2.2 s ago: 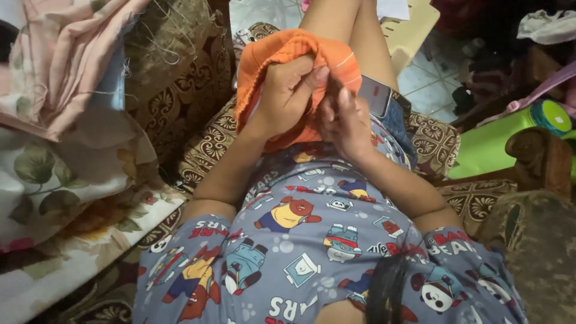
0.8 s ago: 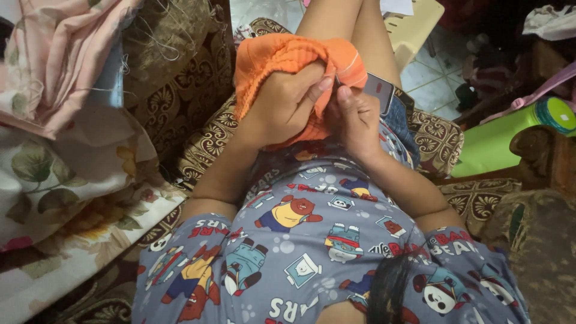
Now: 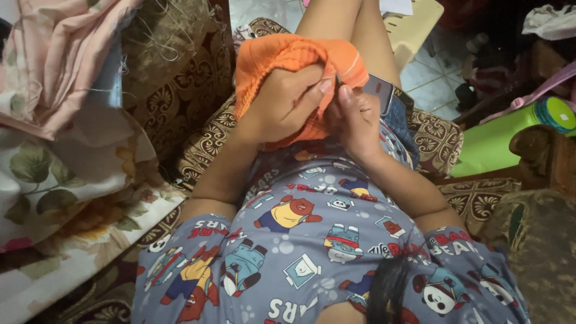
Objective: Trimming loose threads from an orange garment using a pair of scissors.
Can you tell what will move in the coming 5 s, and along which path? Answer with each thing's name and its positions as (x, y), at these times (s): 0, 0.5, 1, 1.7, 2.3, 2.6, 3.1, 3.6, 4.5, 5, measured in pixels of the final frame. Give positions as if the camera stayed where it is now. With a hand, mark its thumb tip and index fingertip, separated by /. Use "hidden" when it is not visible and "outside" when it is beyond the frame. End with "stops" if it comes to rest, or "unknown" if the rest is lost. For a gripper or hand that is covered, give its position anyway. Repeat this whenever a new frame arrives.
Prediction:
orange garment: (297, 56) (297, 56) (297, 57) (308, 81) (298, 77) (309, 72) (310, 115) (311, 94) (306, 94) (326, 63)
thread snip scissors: (338, 87) (336, 87) (335, 86) (363, 90) (391, 94) (372, 85) (377, 83) (397, 72) (328, 101) (333, 101)
left hand: (330, 82)/(317, 99) (323, 82)/(307, 101) (325, 81)/(310, 100) (301, 85)/(280, 104) (293, 85)/(284, 70) (308, 51)/(300, 56) (320, 91)/(310, 86) (322, 57)/(307, 72) (312, 58)/(301, 76) (334, 81)/(315, 86)
right hand: (346, 87)/(342, 124) (342, 90)/(330, 121) (342, 89)/(332, 126) (335, 127)/(353, 129) (340, 91)/(365, 112) (327, 99)/(351, 111) (325, 85)/(357, 98) (340, 77)/(373, 90) (338, 93)/(333, 127) (347, 91)/(334, 124)

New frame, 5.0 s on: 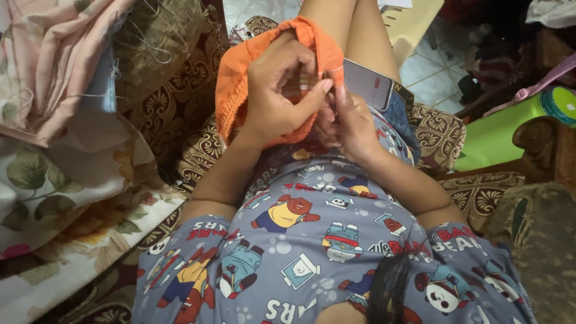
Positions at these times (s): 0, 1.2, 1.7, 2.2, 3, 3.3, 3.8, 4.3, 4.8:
orange garment: (320, 59) (285, 49) stops
thread snip scissors: (330, 97) (339, 89) (339, 89) (338, 88) (341, 90) (344, 88) (342, 88) (342, 90) (347, 89)
left hand: (329, 76)/(309, 82) (323, 83)/(317, 90) (324, 82)/(317, 90) (323, 82)/(314, 90) (324, 77)/(317, 85) (328, 81)/(320, 89) stops
right hand: (344, 86)/(332, 120) (349, 91)/(339, 124) (349, 91)/(341, 124) (350, 90)/(343, 123) (358, 88)/(342, 126) (356, 85)/(343, 123) (355, 88)/(342, 124) (354, 91)/(343, 125) (359, 92)/(344, 123)

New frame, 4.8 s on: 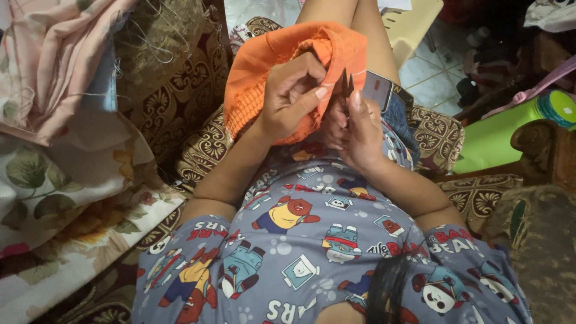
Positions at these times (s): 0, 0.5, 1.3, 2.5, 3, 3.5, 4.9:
orange garment: (288, 50) (288, 51) (288, 50) (288, 49) (288, 44) (289, 127) (302, 114)
thread snip scissors: (347, 92) (347, 93) (344, 91) (344, 91) (340, 89) (370, 76) (390, 79)
left hand: (326, 87)/(320, 91) (328, 89)/(319, 93) (324, 91)/(317, 95) (327, 89)/(316, 95) (319, 89)/(315, 89) (316, 99)/(311, 104) (318, 84)/(302, 86)
right hand: (359, 94)/(344, 125) (359, 95)/(344, 126) (353, 95)/(342, 125) (355, 90)/(343, 124) (351, 94)/(340, 123) (328, 89)/(354, 102) (338, 81)/(368, 100)

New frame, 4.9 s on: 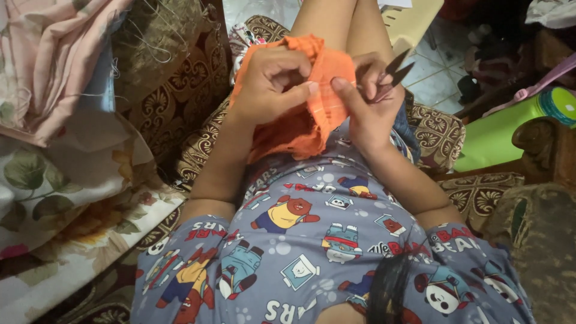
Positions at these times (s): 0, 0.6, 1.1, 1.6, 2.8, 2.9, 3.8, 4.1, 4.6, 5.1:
thread snip scissors: (390, 77) (362, 106) (335, 100) (330, 96) (331, 94) (331, 94) (330, 92) stops
left hand: (317, 83)/(301, 85) (314, 75)/(300, 81) (314, 68)/(299, 75) (318, 78)/(306, 85) (313, 84)/(300, 87) (314, 84)/(300, 87) (312, 87)/(297, 89) (315, 93)/(296, 97) (311, 93)/(293, 94) (309, 96)/(288, 97)
right hand: (337, 80)/(368, 99) (310, 123)/(347, 129) (344, 89)/(332, 123) (342, 91)/(330, 125) (338, 93)/(330, 127) (338, 93)/(331, 127) (337, 94)/(330, 127) stops

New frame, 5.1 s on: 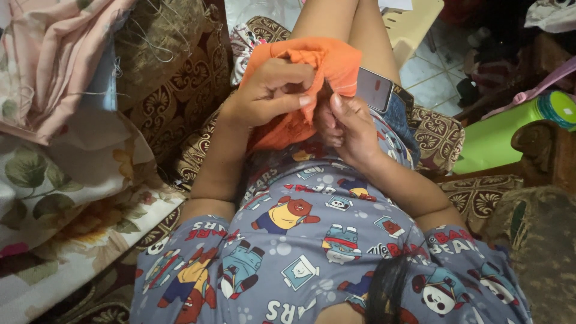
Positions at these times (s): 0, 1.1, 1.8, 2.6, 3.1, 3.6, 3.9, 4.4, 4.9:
orange garment: (297, 120) (304, 103) (287, 110) (310, 77) (315, 55) (312, 55) (312, 51) (315, 52) (317, 53)
thread snip scissors: (328, 94) (336, 105) (378, 99) (366, 80) (371, 86) (330, 98) (326, 98) (325, 93) (325, 89)
left hand: (311, 97)/(290, 98) (310, 84)/(295, 95) (277, 89)/(290, 56) (295, 62)/(304, 70) (317, 82)/(303, 83) (310, 63)/(305, 64) (312, 61)/(300, 70) (312, 64)/(307, 73) (313, 69)/(304, 76)
right hand: (336, 99)/(333, 127) (344, 110)/(338, 131) (333, 93)/(357, 113) (329, 89)/(354, 96) (326, 84)/(354, 99) (344, 96)/(329, 128) (336, 88)/(323, 121) (336, 94)/(330, 122) (332, 91)/(336, 120)

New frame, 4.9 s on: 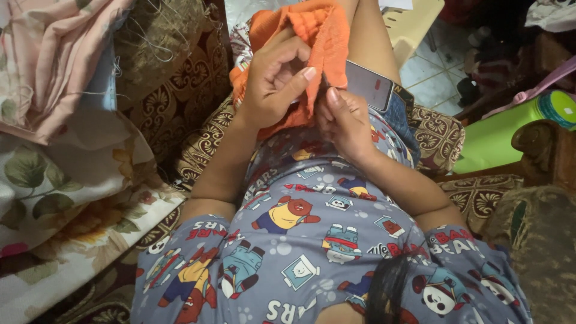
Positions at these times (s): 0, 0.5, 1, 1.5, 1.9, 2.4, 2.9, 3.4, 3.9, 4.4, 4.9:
orange garment: (318, 52) (320, 54) (322, 55) (323, 57) (322, 58) (323, 58) (324, 59) (322, 63) (318, 65) stops
thread snip scissors: (325, 88) (328, 89) (330, 89) (332, 90) stops
left hand: (313, 68)/(304, 75) (318, 73)/(312, 78) (318, 78)/(310, 81) (317, 82)/(309, 84) (317, 82)/(308, 85) (317, 85)/(308, 86) (317, 85)/(308, 86) (316, 92)/(306, 90) (315, 84)/(306, 88) (315, 85)/(308, 91) (319, 91)/(310, 96)
right hand: (333, 91)/(337, 120) (339, 90)/(334, 120) (340, 95)/(334, 124) (342, 94)/(334, 124) (343, 95)/(337, 125) (341, 96)/(336, 125) (339, 97)/(335, 127) (342, 100)/(337, 128) (345, 98)/(327, 126) (345, 98)/(324, 128) (342, 97)/(331, 128)

